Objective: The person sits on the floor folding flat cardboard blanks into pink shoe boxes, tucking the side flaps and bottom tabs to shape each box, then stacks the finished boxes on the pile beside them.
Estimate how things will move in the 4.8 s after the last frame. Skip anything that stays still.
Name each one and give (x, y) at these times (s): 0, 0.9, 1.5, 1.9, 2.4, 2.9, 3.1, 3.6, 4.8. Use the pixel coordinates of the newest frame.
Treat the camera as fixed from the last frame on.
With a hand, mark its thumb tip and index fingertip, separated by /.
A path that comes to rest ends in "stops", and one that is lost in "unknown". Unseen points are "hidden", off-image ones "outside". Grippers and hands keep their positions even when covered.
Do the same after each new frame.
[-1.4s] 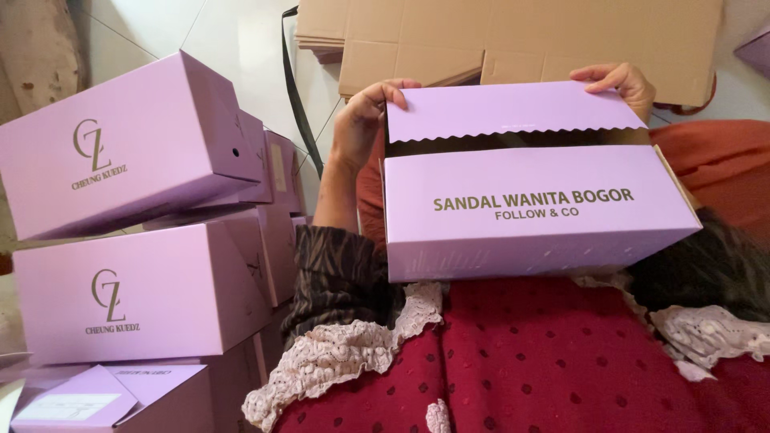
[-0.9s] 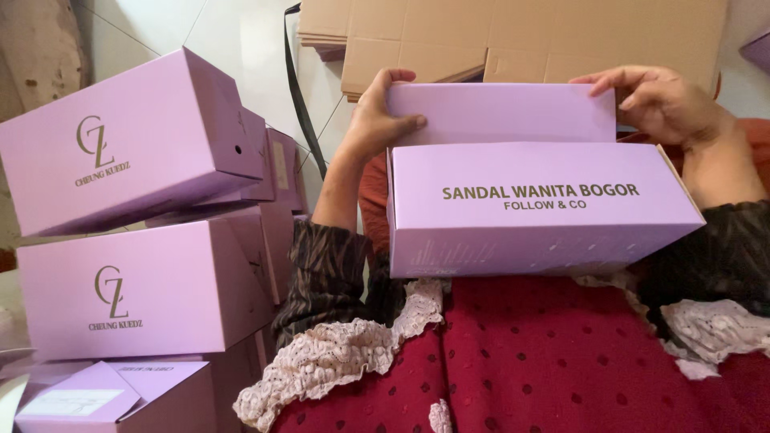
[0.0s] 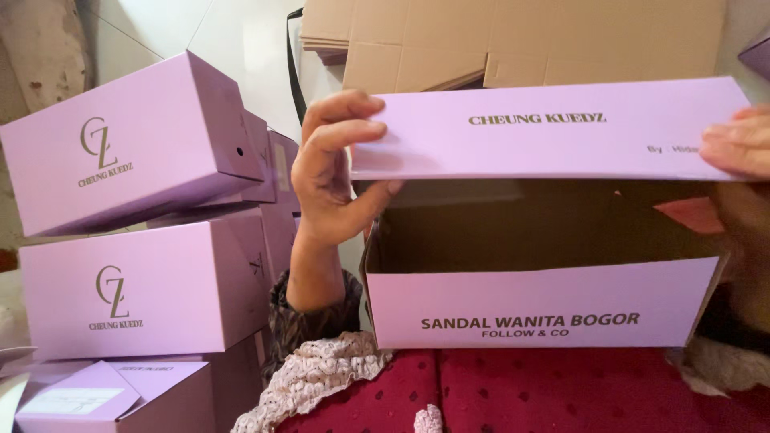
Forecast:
pink shoe box with hinged lid: (547, 216) (564, 214) (573, 194) (588, 190) (597, 203) (573, 199) (550, 211) (456, 236) (456, 237)
left hand: (400, 170)/(374, 115) (411, 298)/(393, 136) (452, 251)/(400, 112) (442, 208)/(426, 129) (456, 190)/(436, 104) (414, 189)/(424, 139) (384, 202)/(389, 153) (488, 273)/(517, 164) (456, 236)/(448, 142)
right hand: (684, 176)/(700, 163) (690, 190)/(715, 168) (698, 173)/(732, 144) (700, 178)/(732, 156) (699, 182)/(728, 166) (690, 185)/(716, 176) (665, 203)/(691, 193) (538, 229)/(547, 215) (596, 355)/(571, 273)

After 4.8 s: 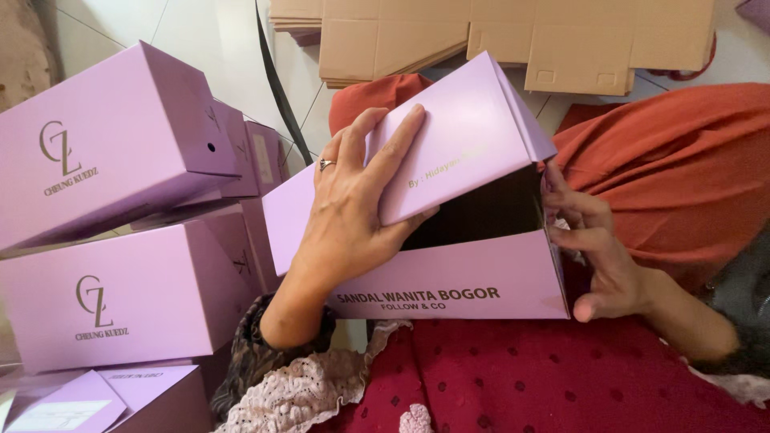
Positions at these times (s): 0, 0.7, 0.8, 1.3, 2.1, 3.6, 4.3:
pink shoe box with hinged lid: (433, 210) (429, 206) (430, 206) (423, 226) (436, 216) (482, 168) (470, 172)
left hand: (433, 209)/(415, 114) (415, 130)/(417, 51) (420, 125)/(423, 47) (423, 251)/(458, 163) (455, 212)/(488, 152) (460, 257)/(412, 181) (423, 237)/(356, 135)
right hand: (575, 315)/(548, 238) (550, 307)/(526, 248) (555, 304)/(530, 247) (552, 297)/(550, 240) (565, 274)/(536, 193) (568, 201)/(577, 105) (552, 261)/(534, 151)

